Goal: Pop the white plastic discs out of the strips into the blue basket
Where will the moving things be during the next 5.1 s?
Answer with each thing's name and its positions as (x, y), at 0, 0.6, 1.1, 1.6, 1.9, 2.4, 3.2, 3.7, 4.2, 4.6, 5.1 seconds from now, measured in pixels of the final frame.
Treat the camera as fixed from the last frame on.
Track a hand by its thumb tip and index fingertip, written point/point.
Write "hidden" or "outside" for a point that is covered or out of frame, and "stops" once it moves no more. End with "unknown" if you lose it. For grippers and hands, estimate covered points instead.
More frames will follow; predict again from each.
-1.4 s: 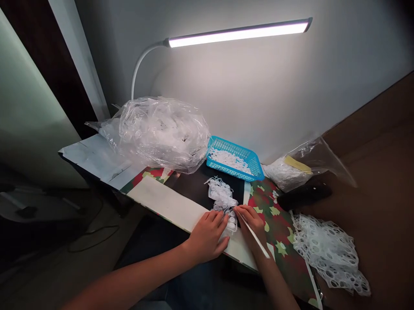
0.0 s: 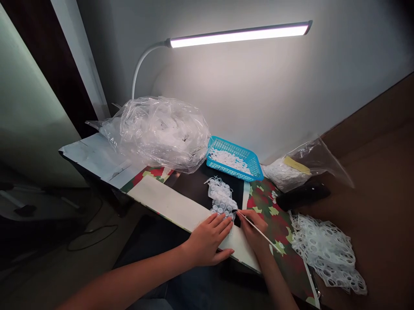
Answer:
thin white stick tool: (260, 232) (262, 234) (272, 236) (261, 237) (258, 243) (258, 239) (256, 236) (254, 238) (254, 239) (251, 239) (250, 234)
right hand: (241, 215)/(239, 215) (239, 223)/(237, 223) (254, 215)/(251, 213) (239, 225)/(235, 225) (237, 222)/(233, 221) (241, 215)/(239, 213) (235, 222)/(232, 222) (239, 215)/(235, 211) (238, 217)/(236, 216) (234, 220)/(229, 217) (233, 218)/(228, 215)

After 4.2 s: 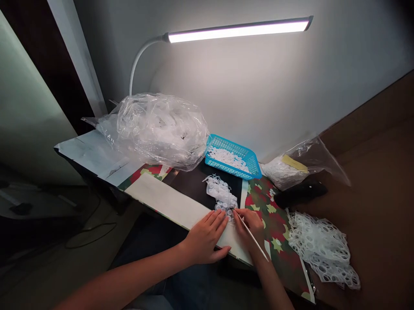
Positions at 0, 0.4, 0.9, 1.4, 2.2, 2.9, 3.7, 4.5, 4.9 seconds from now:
thin white stick tool: (252, 236) (249, 236) (247, 231) (246, 229) (247, 225) (247, 225) (244, 226) (250, 214) (247, 218)
right hand: (236, 215)/(234, 214) (232, 218)/(227, 215) (231, 215)/(226, 213) (231, 213)/(226, 211) (229, 212)/(225, 212) (227, 212)/(223, 211) (229, 208)/(223, 204) (229, 206)/(226, 207) (227, 208)/(223, 208)

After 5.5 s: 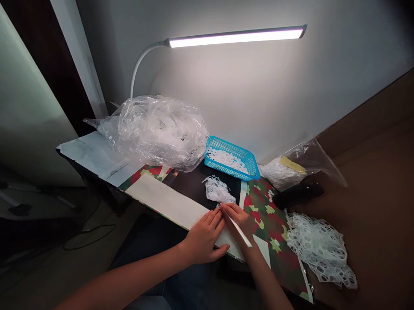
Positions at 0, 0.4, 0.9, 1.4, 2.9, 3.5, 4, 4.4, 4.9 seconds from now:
thin white stick tool: (239, 231) (244, 224) (243, 222) (246, 226) (248, 224) (246, 230) (242, 235) (244, 228) (246, 227)
right hand: (225, 211)/(218, 207) (231, 206)/(225, 202) (226, 208)/(222, 208) (226, 213)/(224, 212) (227, 213)/(224, 211) (225, 214)/(221, 213) (225, 214)/(219, 212) (229, 211)/(224, 209) (229, 211)/(225, 209)

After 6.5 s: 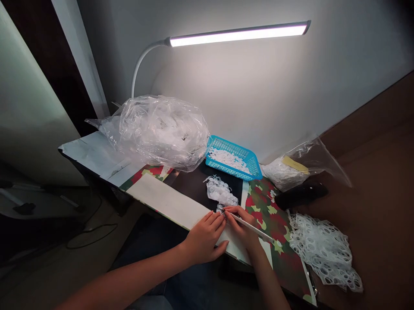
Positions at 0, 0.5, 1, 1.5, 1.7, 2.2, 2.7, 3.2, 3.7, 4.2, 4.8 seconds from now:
thin white stick tool: (250, 226) (250, 226) (251, 226) (252, 226) (252, 226) (252, 228) (250, 225) (252, 227) (253, 237) (263, 230) (254, 230)
right hand: (229, 213)/(225, 213) (230, 213)/(226, 213) (231, 212)/(228, 210) (231, 212)/(229, 211) (231, 212)/(229, 212) (232, 211)/(229, 210) (232, 211)/(229, 208) (232, 216)/(228, 215) (236, 214)/(230, 206) (241, 213)/(238, 211) (231, 218)/(227, 216)

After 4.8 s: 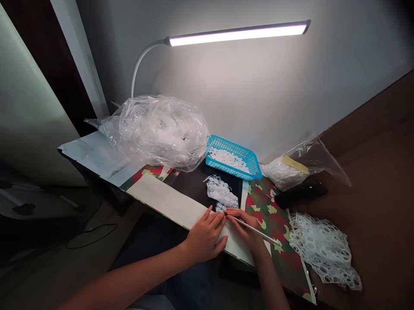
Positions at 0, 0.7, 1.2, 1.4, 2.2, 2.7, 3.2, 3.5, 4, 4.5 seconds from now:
thin white stick tool: (254, 230) (252, 235) (251, 240) (250, 235) (251, 230) (248, 232) (253, 228) (251, 227) (250, 224) (248, 225)

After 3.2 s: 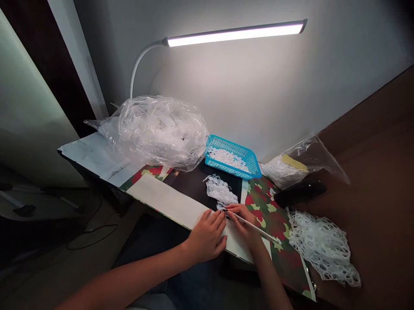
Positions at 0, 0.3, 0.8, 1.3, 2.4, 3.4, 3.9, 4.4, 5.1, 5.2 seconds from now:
thin white stick tool: (253, 226) (251, 226) (250, 223) (247, 224) (260, 232) (263, 240) (265, 236) (260, 235) (263, 236) (266, 235)
right hand: (231, 214)/(228, 215) (228, 214)/(225, 214) (228, 213)/(223, 212) (228, 210)/(222, 209) (238, 222)/(234, 220) (242, 217)/(237, 210) (243, 222)/(238, 220) (238, 223)/(233, 220) (243, 218)/(238, 214) (243, 220)/(239, 218)

